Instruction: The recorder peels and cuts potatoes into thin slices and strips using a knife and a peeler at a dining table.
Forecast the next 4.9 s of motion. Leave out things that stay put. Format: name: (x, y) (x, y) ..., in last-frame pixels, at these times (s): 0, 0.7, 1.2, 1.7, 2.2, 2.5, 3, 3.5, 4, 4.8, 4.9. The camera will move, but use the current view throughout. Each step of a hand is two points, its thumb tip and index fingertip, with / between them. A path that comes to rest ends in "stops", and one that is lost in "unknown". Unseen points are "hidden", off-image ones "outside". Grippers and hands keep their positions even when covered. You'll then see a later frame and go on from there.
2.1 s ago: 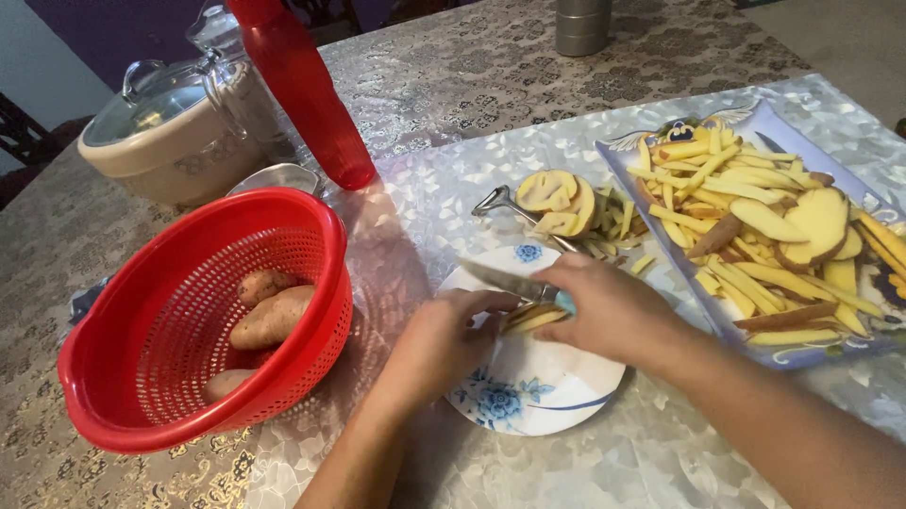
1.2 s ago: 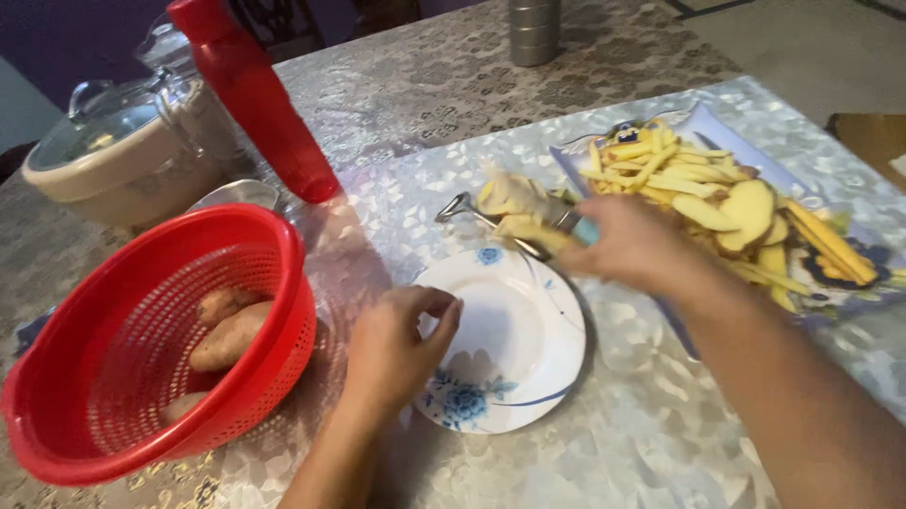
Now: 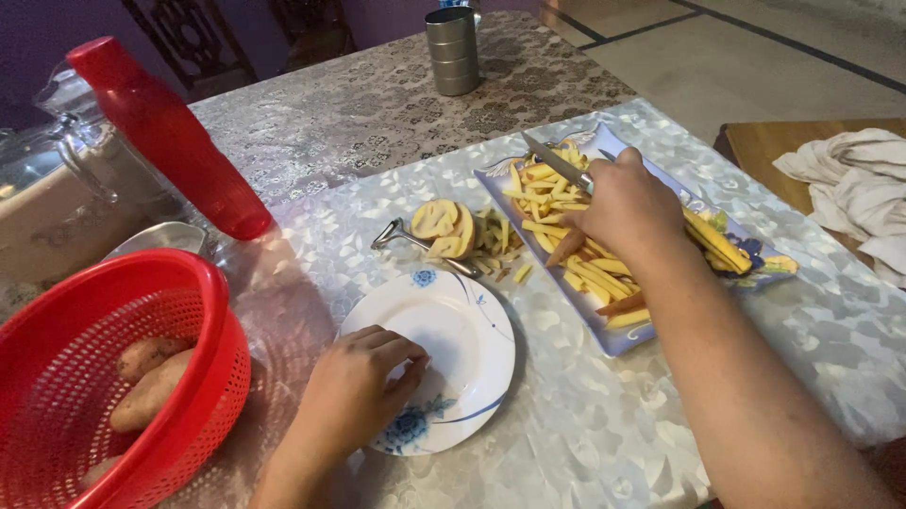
knife with light blue handle: (586, 182) (417, 293) (412, 308) (415, 313) (417, 313) (417, 317) (411, 317) (411, 320) (418, 317) (393, 322) (397, 323)
left hand: (418, 371)/(418, 361) (400, 356)/(396, 352) (400, 362)/(393, 347) (408, 365)/(399, 353) (405, 367)/(397, 353) (407, 370)/(401, 356) (410, 370)/(402, 357) (410, 373)/(403, 357) (398, 380)/(394, 369) (47, 430)/(29, 436) (41, 441)/(25, 447)
right hand: (564, 223)/(595, 181) (420, 324)/(412, 301) (422, 333)/(415, 300) (426, 336)/(416, 308) (429, 337)/(419, 307) (427, 338)/(417, 313) (428, 339)/(418, 315) (427, 340)/(416, 316) (431, 338)/(419, 314) (409, 343)/(401, 321) (410, 340)/(405, 321)

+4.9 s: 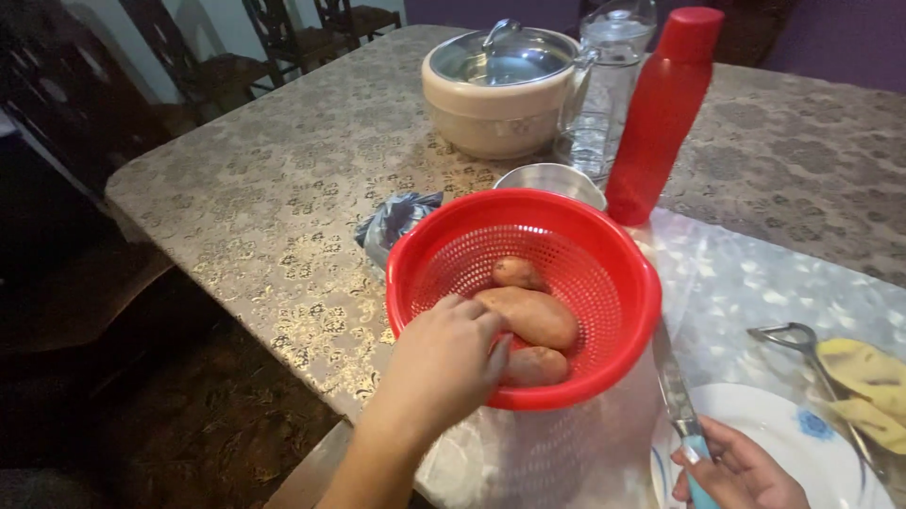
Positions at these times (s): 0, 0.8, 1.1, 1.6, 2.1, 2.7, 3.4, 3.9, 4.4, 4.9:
knife with light blue handle: (688, 426) (689, 433) (798, 420) (856, 452) (865, 459) (855, 462) (843, 463) (835, 462) (820, 468) (806, 474)
oval brown potato: hidden (489, 317) (644, 291) (751, 390) (762, 437) (755, 440) (751, 439) (759, 443) stops
left hand: (505, 345)/(492, 338) (471, 317)/(476, 308) (665, 327)/(644, 252) (756, 358)/(813, 387) (768, 399)/(815, 420) (771, 402)/(800, 411) (769, 396)/(795, 404) (774, 398)/(807, 409) (762, 398)/(801, 410) (770, 399)/(810, 422)
right hand: (694, 456)/(692, 428) (696, 464)/(702, 434) (804, 459)/(795, 423) (835, 474)/(834, 438) (758, 470)/(859, 443) (739, 475)/(852, 474) (739, 475)/(841, 487) (742, 471)/(834, 483) (753, 475)/(827, 490) (735, 472)/(805, 483)

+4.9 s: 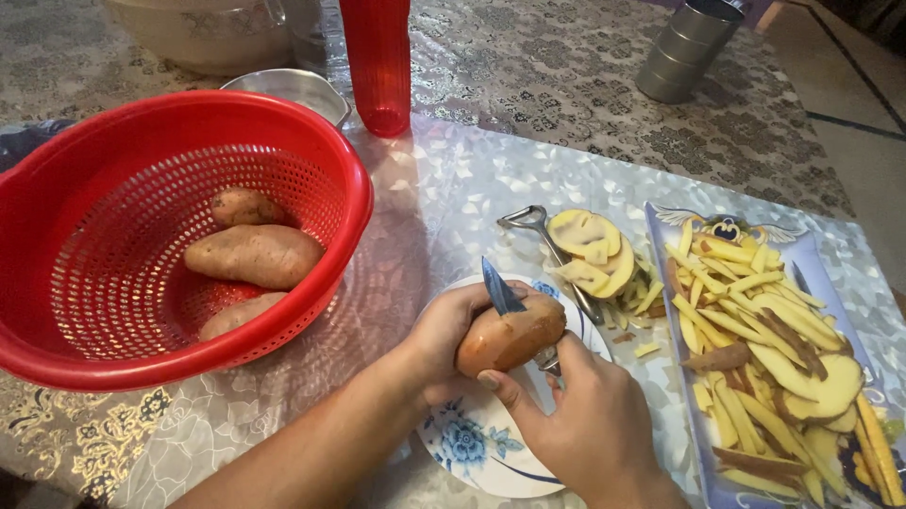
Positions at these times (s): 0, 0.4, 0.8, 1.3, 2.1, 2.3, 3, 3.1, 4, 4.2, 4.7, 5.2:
knife with light blue handle: (541, 355) (531, 355) (524, 359) (513, 362) (515, 372) (517, 371) (514, 371) (515, 370) (541, 361) (544, 367) (586, 335) (609, 316)
oval brown potato: (511, 335) (512, 327) (508, 330) (499, 318) (515, 327) (511, 321) (508, 325) (508, 324) (468, 333) (469, 339) hidden hidden
thick potato slice with skin: hidden hidden hidden hidden hidden hidden hidden hidden (541, 307) (522, 317) (540, 311) (553, 333)
left hand: (509, 288)/(544, 300) (499, 285)/(540, 287) (507, 284)/(556, 288) (478, 279)/(524, 262) (499, 288)/(540, 278) (482, 281)/(528, 270) (489, 286)/(528, 274) (485, 284)/(526, 270) (477, 267)/(489, 263) (483, 284)/(497, 281) (527, 329)/(521, 308) (540, 350)/(538, 299)
right hand: (479, 379)/(544, 363) (490, 371)/(539, 360) (488, 373)/(527, 360) (489, 367)/(521, 365) (479, 373)/(513, 366) (481, 361)/(512, 378) (480, 362)/(514, 403) (485, 362)/(515, 412) (544, 332)/(543, 397) (545, 326)/(549, 393) (597, 299)/(587, 373) (579, 319)/(585, 313)

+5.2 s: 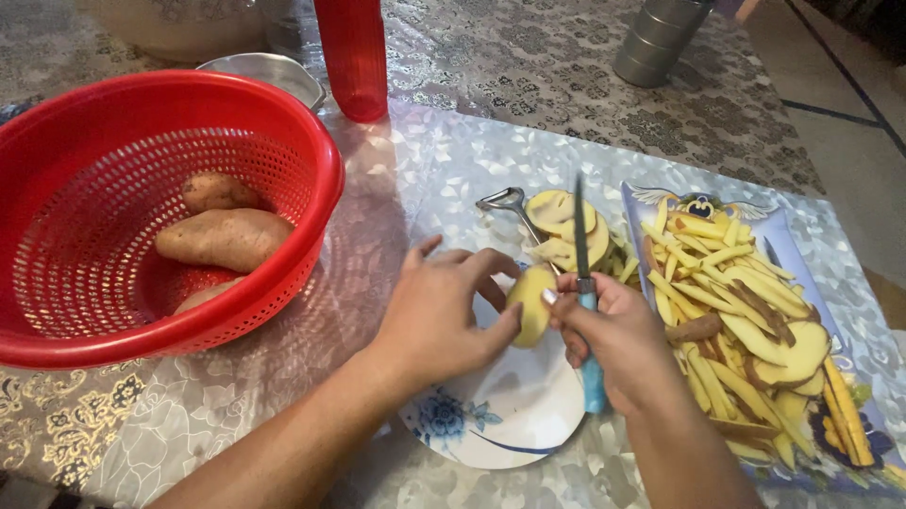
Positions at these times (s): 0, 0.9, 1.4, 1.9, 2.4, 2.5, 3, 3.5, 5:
knife with light blue handle: (586, 290) (570, 356) (560, 348) (542, 344) (602, 402) (616, 386) (550, 345) (562, 349) (537, 334)
thick potato slice with skin: (531, 305) (509, 331) (511, 333) (510, 337) (508, 336) (509, 338) (510, 334) (504, 321) (507, 317)
left hand: (516, 319)/(514, 271) (474, 357)/(483, 346) (480, 361)/(488, 355) (481, 360)/(492, 361) (475, 358)/(484, 364) (480, 361)/(487, 365) (484, 365)/(488, 364) (485, 355)/(485, 354) (484, 358)/(486, 352)
right hand: (557, 293)/(564, 288) (584, 388)/(553, 331) (590, 390)/(554, 330) (583, 389)/(532, 328) (670, 494)/(619, 402) (674, 464)/(621, 400) (596, 396)/(547, 335) (605, 400)/(565, 343) (578, 376)/(528, 319)

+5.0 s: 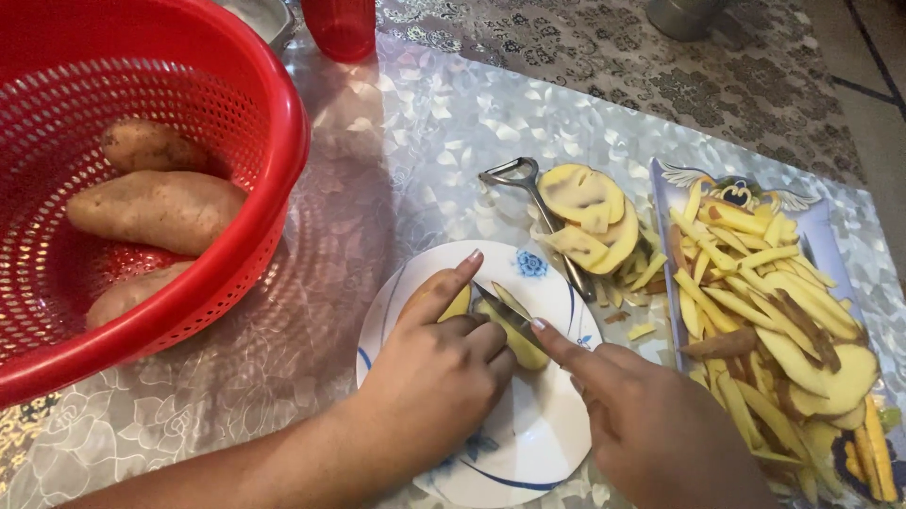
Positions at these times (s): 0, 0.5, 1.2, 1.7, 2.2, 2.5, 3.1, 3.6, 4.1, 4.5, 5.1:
knife with light blue handle: (546, 345) (588, 388) (558, 365) (546, 353) (534, 348) (574, 385) (578, 380) (547, 359) (534, 344) (575, 383) (595, 362)
thick potato slice with skin: (515, 329) (518, 342) (518, 343) (511, 320) (512, 331) (518, 340) (530, 352) (518, 318) (516, 305) (526, 327) (521, 338)
left hand: (485, 379)/(487, 370) (485, 376)/(488, 373) (484, 392)/(484, 383) (489, 378)/(488, 367) (494, 384)/(491, 367) (489, 382)/(481, 377) (487, 379)/(478, 375) (486, 366)/(480, 361) (489, 361)/(485, 358) (489, 364)/(486, 359) (481, 355)/(475, 331)
right hand: (593, 398)/(538, 327) (674, 460)/(592, 376) (608, 435)/(555, 351) (599, 435)/(557, 357) (582, 410)/(534, 339) (662, 452)/(572, 367) (635, 454)/(584, 373) (595, 440)/(551, 360) (588, 416)/(534, 338) (676, 467)/(580, 372) (642, 420)/(598, 342)

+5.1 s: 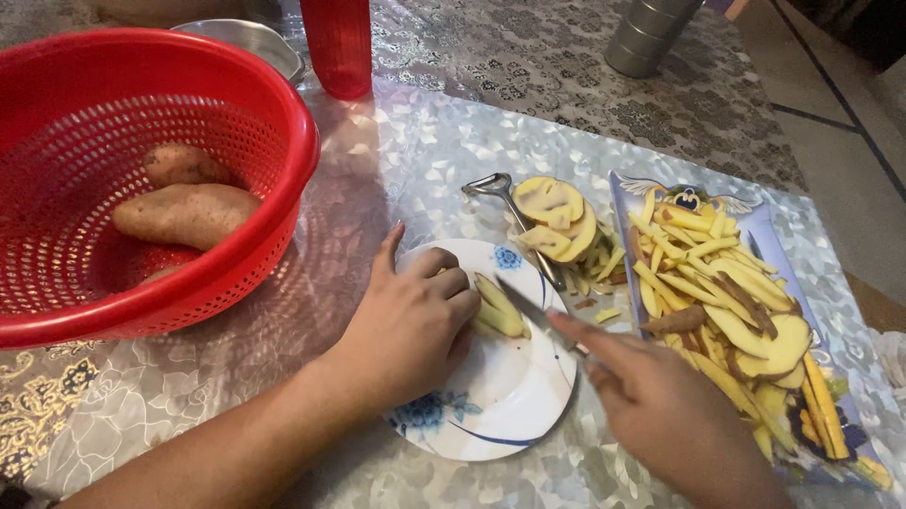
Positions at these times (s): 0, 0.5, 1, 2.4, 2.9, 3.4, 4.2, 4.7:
knife with light blue handle: (563, 336) (542, 327) (557, 326) (604, 300) (567, 332) (587, 319) (559, 322) (575, 295)
oval brown potato: (438, 283) (438, 283) (438, 283) (438, 283) (438, 283) (437, 277) (449, 265) (464, 261)
thick potato slice with skin: (497, 308) (505, 291) stops
single potato strip: hidden hidden (482, 333) (579, 290) hidden hidden hidden hidden
potato strip with skin edge: hidden (501, 376) (532, 364) (532, 364) (532, 364) (543, 338) hidden hidden
left hand: (467, 328)/(462, 309) (474, 376)/(470, 366) (463, 339)/(468, 280) (482, 301)/(480, 290) (476, 292)/(479, 277) (451, 266)/(450, 213) (454, 273)/(445, 244) (468, 262)/(471, 254)
right hand: (602, 379)/(566, 321) (529, 351)/(546, 330) (537, 350)/(546, 328) (580, 318)/(585, 317) (541, 382)/(564, 343) (559, 356)/(574, 358) (567, 332)/(550, 312) (578, 313)/(555, 295)

